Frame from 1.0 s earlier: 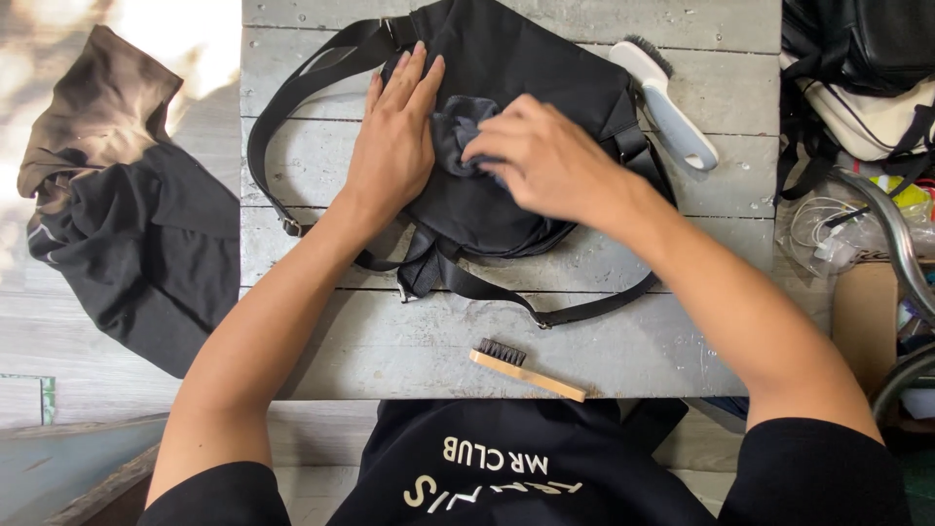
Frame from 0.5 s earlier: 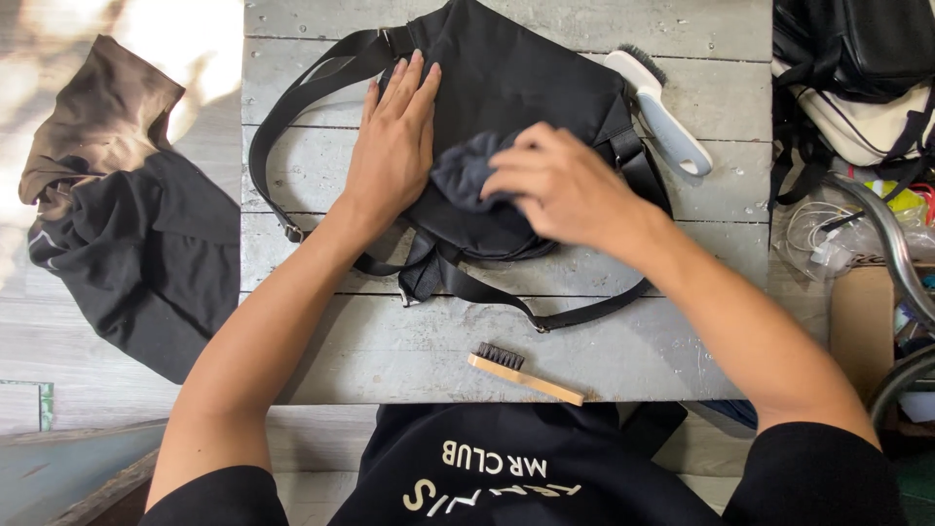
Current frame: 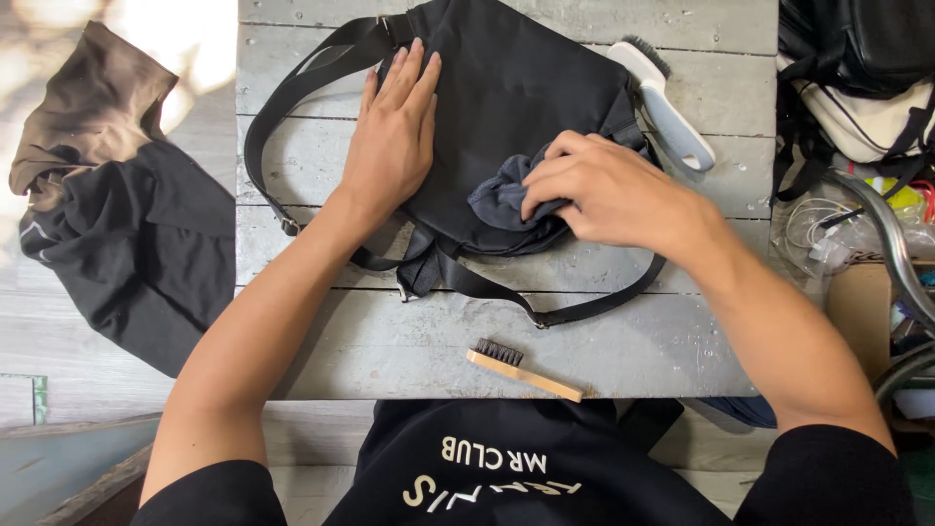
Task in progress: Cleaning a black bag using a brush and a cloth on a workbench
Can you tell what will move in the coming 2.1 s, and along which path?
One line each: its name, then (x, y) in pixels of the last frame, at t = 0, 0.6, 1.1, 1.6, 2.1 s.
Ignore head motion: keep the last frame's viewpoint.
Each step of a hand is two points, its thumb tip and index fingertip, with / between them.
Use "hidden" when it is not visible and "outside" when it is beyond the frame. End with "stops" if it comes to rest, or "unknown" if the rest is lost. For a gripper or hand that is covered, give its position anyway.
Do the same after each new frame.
dark blue-grey cloth: (510, 196) (550, 123) (423, 172) (459, 209) (470, 226)
left hand: (430, 101)/(436, 58) (429, 102)/(436, 58) (409, 79)/(428, 45) (420, 86)/(430, 49) (425, 86)/(426, 50)
right hand: (572, 208)/(529, 217) (608, 136)/(565, 139) (448, 159)/(424, 172) (518, 204)/(479, 212) (527, 236)/(489, 250)

